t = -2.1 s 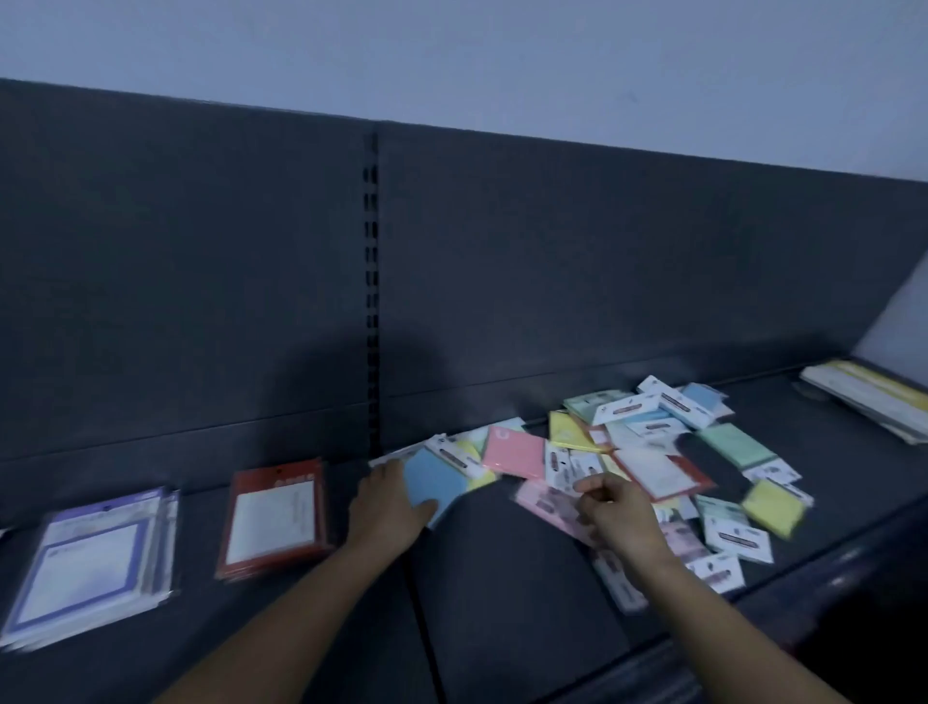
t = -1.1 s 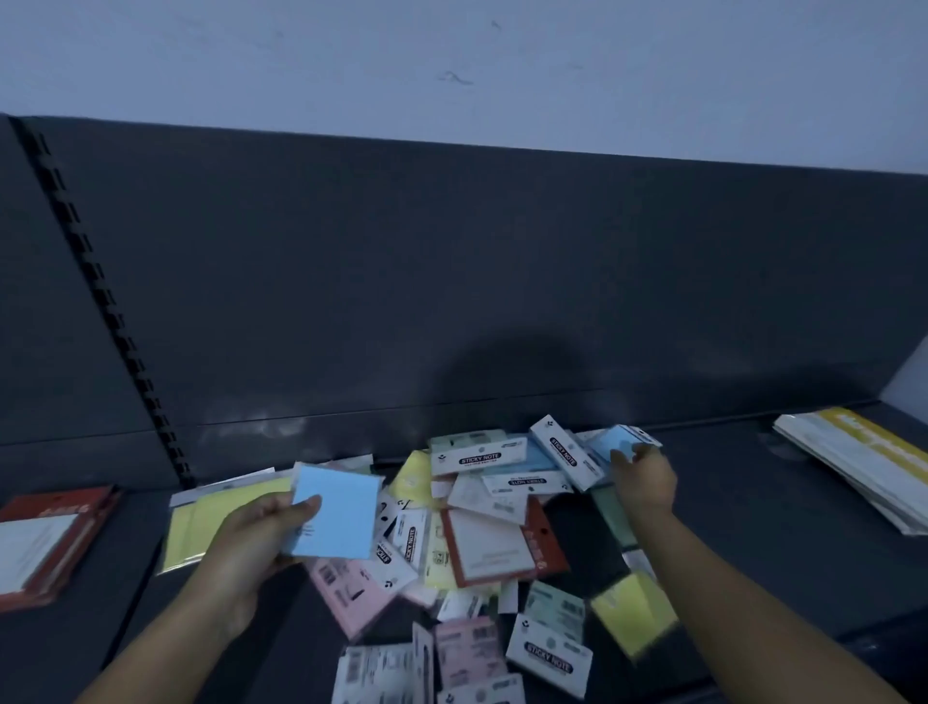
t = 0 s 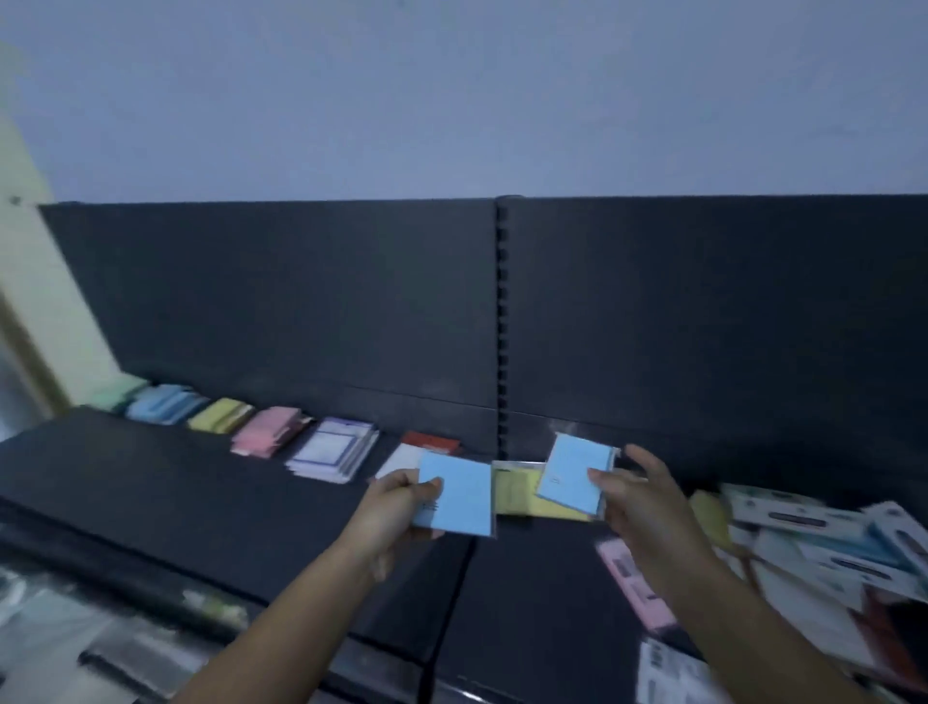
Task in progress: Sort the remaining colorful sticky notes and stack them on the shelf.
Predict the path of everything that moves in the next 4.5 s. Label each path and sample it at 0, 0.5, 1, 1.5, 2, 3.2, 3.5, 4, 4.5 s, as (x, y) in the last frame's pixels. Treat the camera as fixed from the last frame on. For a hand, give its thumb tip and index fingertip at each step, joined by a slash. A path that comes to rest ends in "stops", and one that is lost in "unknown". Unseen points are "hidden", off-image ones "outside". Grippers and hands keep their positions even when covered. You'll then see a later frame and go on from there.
wide blue sticky note pack: (455, 494) (104, 521) (52, 482) (105, 407) (154, 390) hidden hidden hidden hidden
small blue sticky note pack: (574, 473) (172, 487) (98, 453) (136, 401) (168, 388) hidden hidden hidden hidden
left hand: (440, 480)/(438, 483) (90, 509)/(88, 517) (20, 491)/(44, 480) (94, 412)/(103, 403) (146, 392)/(156, 377) (279, 489)/(270, 467) (363, 583)/(375, 576) (509, 624)/(520, 615) (651, 617)/(646, 561)
right hand: (586, 472)/(613, 444) (178, 492)/(185, 479) (109, 449)/(116, 436) (148, 397)/(149, 388) (179, 387)/(180, 380) (295, 541)/(288, 520) outside outside outside

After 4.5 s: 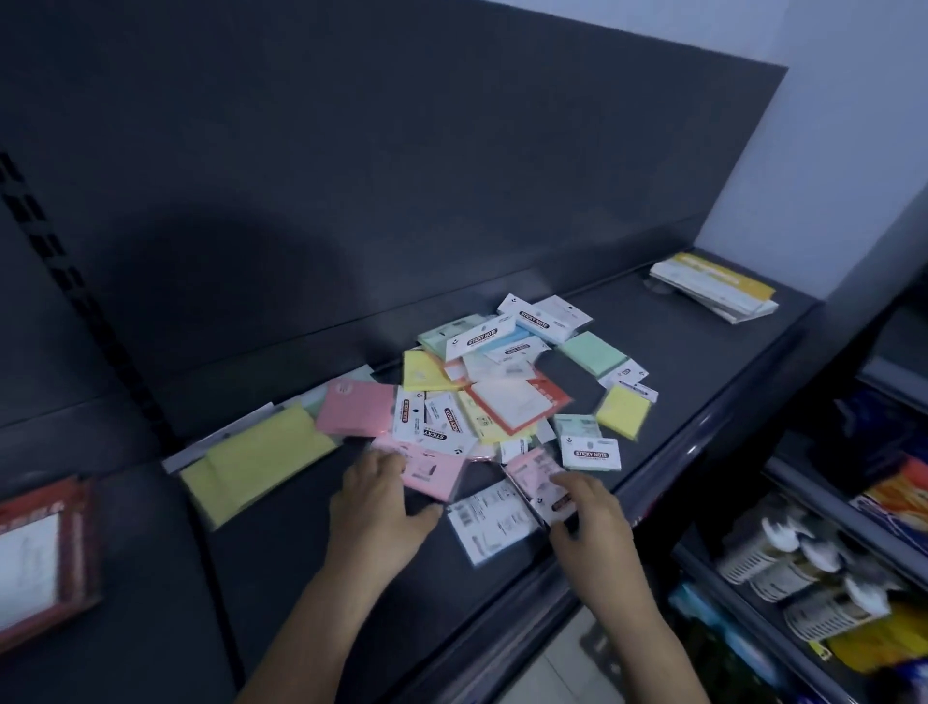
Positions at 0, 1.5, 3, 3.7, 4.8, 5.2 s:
wide pink sticky note pack: (425, 469) outside outside outside hidden hidden
small pink sticky note pack: (538, 480) (236, 626) outside outside hidden hidden
left hand: (440, 493)/(407, 448) outside outside outside outside (391, 593)/(380, 543)
right hand: (560, 519)/(547, 467) (266, 629)/(233, 584) outside outside outside (599, 681)/(590, 654)

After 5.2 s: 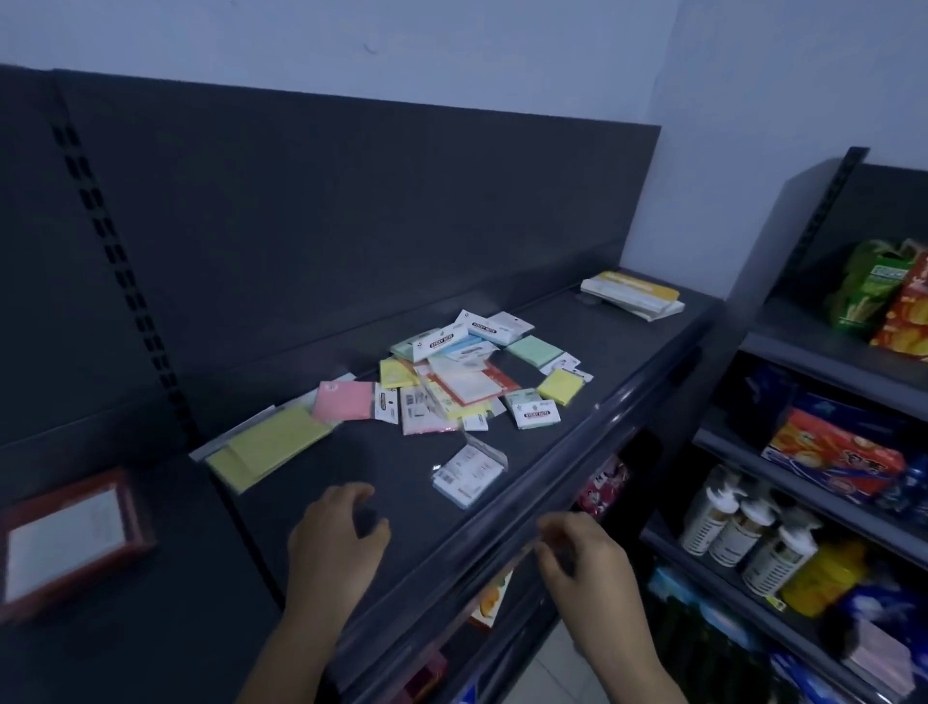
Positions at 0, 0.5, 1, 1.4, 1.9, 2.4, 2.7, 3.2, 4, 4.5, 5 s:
pale yellow sticky note pack with header: (454, 404) (454, 404) (449, 397) (444, 392) (343, 435) outside hidden hidden outside hidden hidden
small yellow sticky note pack: (561, 386) (561, 386) (558, 385) (546, 376) (426, 384) outside outside outside outside outside outside
left hand: (382, 508)/(371, 479) (350, 441)/(335, 425) (465, 393)/(429, 405) (417, 392)/(416, 396) (315, 450)/(314, 448) outside outside unknown
right hand: (535, 543)/(527, 525) (544, 417)/(541, 406) (544, 390)/(574, 369) (536, 382)/(544, 346) (423, 391)/(424, 354) outside outside unknown

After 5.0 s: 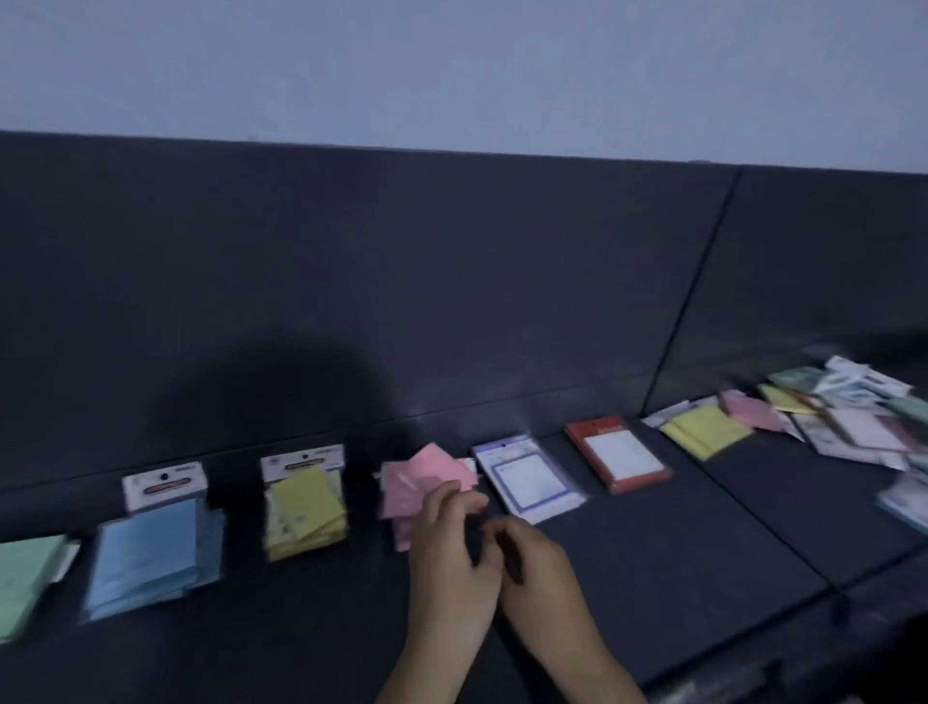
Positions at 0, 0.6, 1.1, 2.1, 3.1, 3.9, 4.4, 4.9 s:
large yellow sticky note pack: (680, 437) (680, 437) (680, 437) (706, 426) outside (273, 597) (268, 491) (292, 528)
large yellow sticky note pack: (696, 427) (696, 427) (696, 427) (698, 409) (570, 584) (391, 492) (330, 465) (291, 495)
left hand: (484, 537)/(494, 504) (889, 580)/(860, 535) (773, 474)/(736, 455) (699, 418)/(707, 414) outside (239, 647)/(252, 618) (254, 508)/(256, 485) (267, 525)/(253, 483)
right hand: (491, 558)/(468, 535) outside (896, 532)/(884, 511) (733, 419)/(729, 416) (590, 557)/(585, 561) (421, 490)/(412, 467) (354, 464)/(360, 428) (333, 490)/(333, 441)

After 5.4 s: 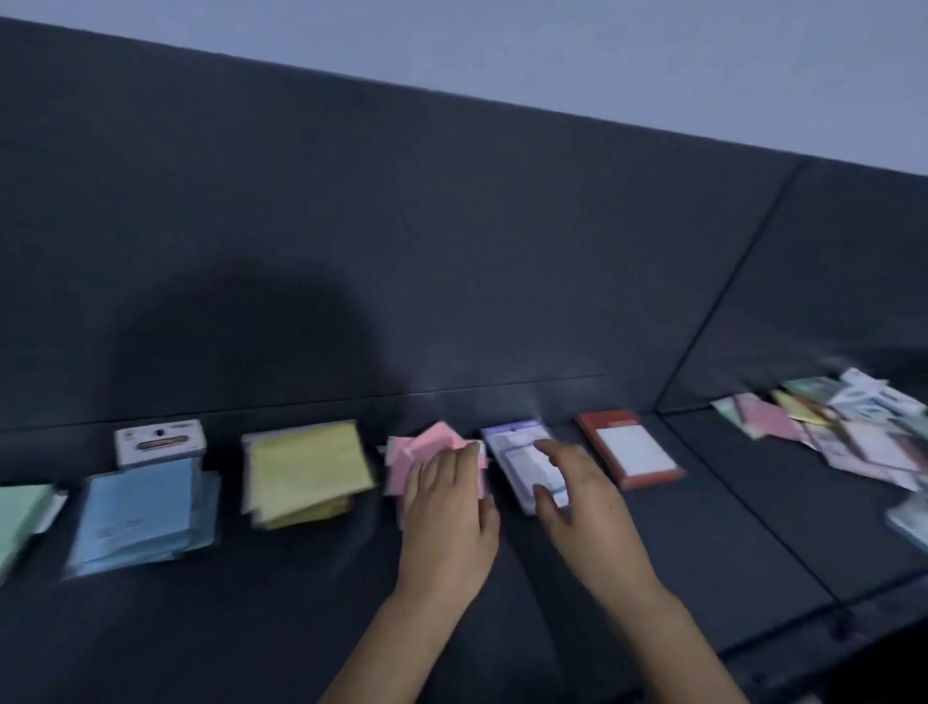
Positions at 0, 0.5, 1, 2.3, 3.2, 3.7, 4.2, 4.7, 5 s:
pink sticky note pack with white printed back: (839, 449) (839, 449) (839, 449) (846, 444) (813, 433) (823, 438) (853, 454) (851, 510) (787, 563)
large pink sticky note pack: hidden hidden hidden hidden hidden hidden outside (859, 468) (779, 544)
red and white card pack: (884, 446) (884, 446) (884, 446) (884, 446) (879, 422) (885, 423) (880, 432) stops
left hand: (486, 493)/(479, 443) (843, 589)/(828, 552) (884, 541)/(866, 516) (832, 448)/(835, 429) (788, 439)/(798, 423) (795, 445)/(805, 430) (835, 467)/(839, 449) (847, 538)/(853, 515) (781, 597)/(786, 575)
right hand: (539, 489)/(525, 445) outside outside (902, 463)/(873, 437) (838, 413)/(815, 401) (842, 428)/(825, 409) (915, 371)/(923, 380) (827, 421)/(811, 444) (757, 511)/(716, 505)

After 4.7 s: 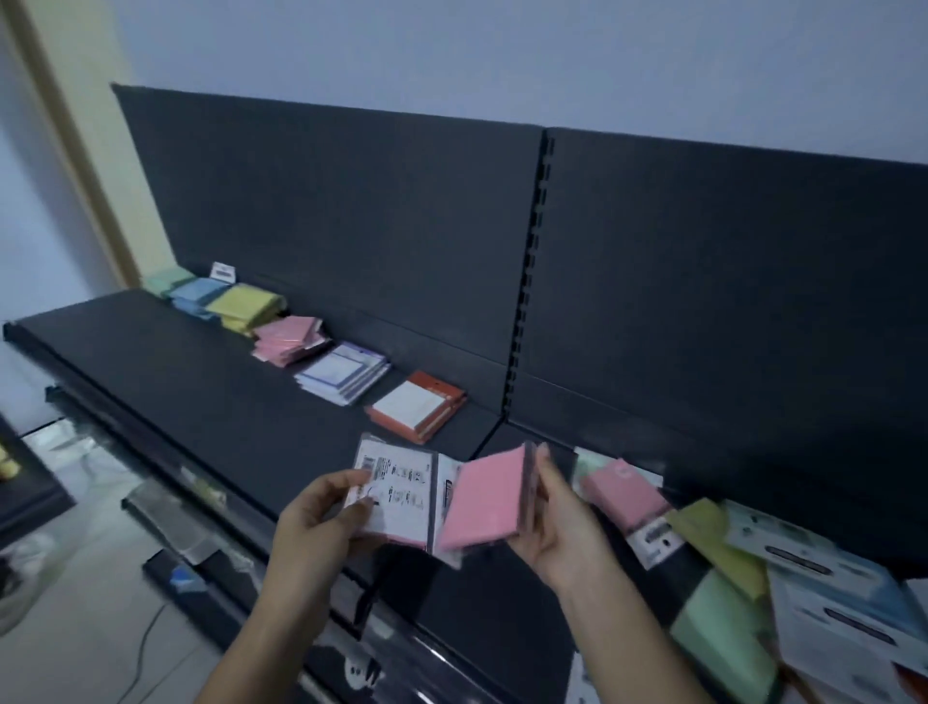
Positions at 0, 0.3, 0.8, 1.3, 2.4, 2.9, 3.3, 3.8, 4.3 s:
pink sticky note pack with white printed back: (402, 494) (279, 450) (252, 433) (255, 355) (274, 315) (273, 309) (285, 322) hidden hidden
large pink sticky note pack: (486, 498) (350, 483) (287, 484) (293, 410) (297, 319) (259, 296) (262, 308) hidden hidden
blue sticky note pack with barcode back: (629, 703) (629, 703) (629, 703) (629, 703) (629, 703) (629, 703) (629, 703) (629, 703) (685, 692)
left hand: (365, 499)/(374, 477) (267, 465)/(269, 445) (271, 461)/(273, 454) (273, 404)/(264, 379) (273, 323)/(289, 317) (273, 304)/(282, 284) (387, 453)/(409, 440) (553, 694)/(578, 684) (682, 697)/(728, 675)
right hand: (519, 448)/(500, 467) (352, 443)/(372, 447) (289, 462)/(317, 434) (320, 406)/(319, 408) (308, 328)/(326, 312) (318, 332)/(328, 320) (433, 542)/(458, 525) outside outside

